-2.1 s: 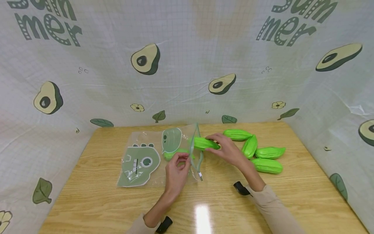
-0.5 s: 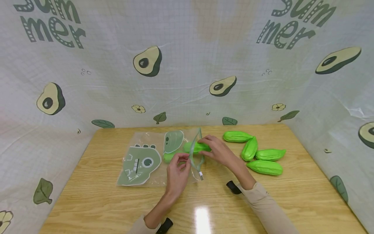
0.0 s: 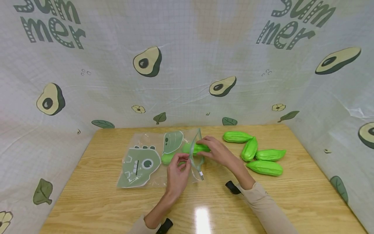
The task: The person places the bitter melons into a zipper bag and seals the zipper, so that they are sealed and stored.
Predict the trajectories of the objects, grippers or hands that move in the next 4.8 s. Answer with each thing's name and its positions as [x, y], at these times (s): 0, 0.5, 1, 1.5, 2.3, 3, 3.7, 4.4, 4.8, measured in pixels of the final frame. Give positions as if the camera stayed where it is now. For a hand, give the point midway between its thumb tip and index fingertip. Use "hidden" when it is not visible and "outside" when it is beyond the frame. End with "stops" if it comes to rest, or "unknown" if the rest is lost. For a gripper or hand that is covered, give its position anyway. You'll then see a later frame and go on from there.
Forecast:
green bitter melon: [175, 158] [173, 159] [172, 160] [171, 160] [167, 166] [164, 170] [164, 171] stops
green bitter melon: [196, 149] [195, 150] [193, 150] [192, 150] [189, 154] [184, 156] [182, 157] [177, 159] [176, 158]
right hand: [198, 151] [197, 152] [197, 153] [195, 154] [193, 157] [191, 158] stops

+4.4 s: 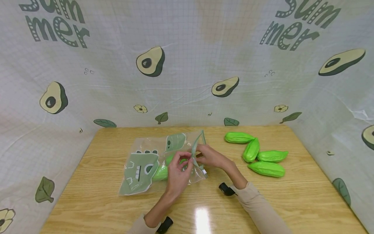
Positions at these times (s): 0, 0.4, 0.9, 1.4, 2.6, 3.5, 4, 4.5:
right hand: [191, 159] [191, 158] [196, 156] [203, 154] [221, 157] [238, 160] [246, 162] [253, 167]

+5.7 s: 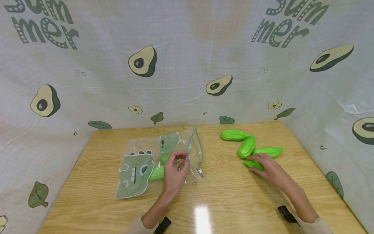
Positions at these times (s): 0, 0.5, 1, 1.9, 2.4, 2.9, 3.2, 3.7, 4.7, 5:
green bitter melon: [261, 166] [259, 167] [256, 169] [244, 162] [238, 156] [230, 150] [225, 147] [217, 143] [201, 144] [199, 145]
right hand: [252, 167] [250, 164] [248, 161] [245, 151] [242, 146] [238, 141] [234, 138] [227, 135] [211, 136] [208, 137]

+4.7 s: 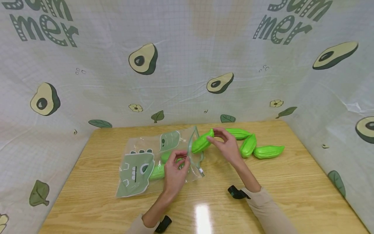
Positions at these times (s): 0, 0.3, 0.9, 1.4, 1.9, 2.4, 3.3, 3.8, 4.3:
green bitter melon: [175, 157] [175, 157] [175, 157] [172, 157] [171, 157] [168, 159] stops
green bitter melon: [202, 142] [199, 144] [197, 144] [194, 146] [193, 147] [191, 149] [188, 148] [186, 148] [184, 149]
right hand: [211, 135] [209, 136] [205, 138] [203, 140] [202, 141] [200, 144] [197, 144] [196, 146] [195, 147]

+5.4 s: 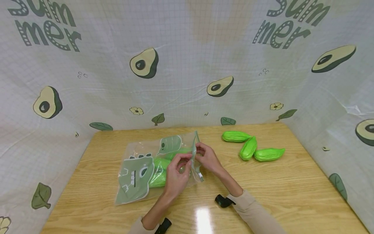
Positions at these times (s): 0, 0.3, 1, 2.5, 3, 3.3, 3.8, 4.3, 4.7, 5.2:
right hand: [193, 153] [192, 153] [191, 154] [199, 154] [208, 152] [213, 150] [222, 146] [232, 144] [240, 142] [250, 140]

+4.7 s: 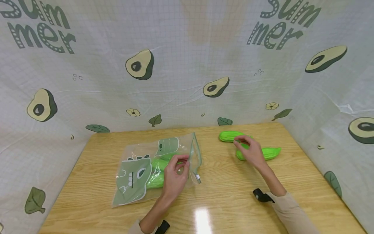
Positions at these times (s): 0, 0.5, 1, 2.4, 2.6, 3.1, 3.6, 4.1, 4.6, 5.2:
green bitter melon: [244, 150] [244, 150] [245, 149] [244, 149] [244, 148] [243, 149] [243, 150] [241, 152] [238, 149] [234, 145]
right hand: [237, 142] [247, 140] [250, 139] [250, 138] [250, 138] [249, 138] [251, 138] [251, 140] [250, 140] [246, 137]

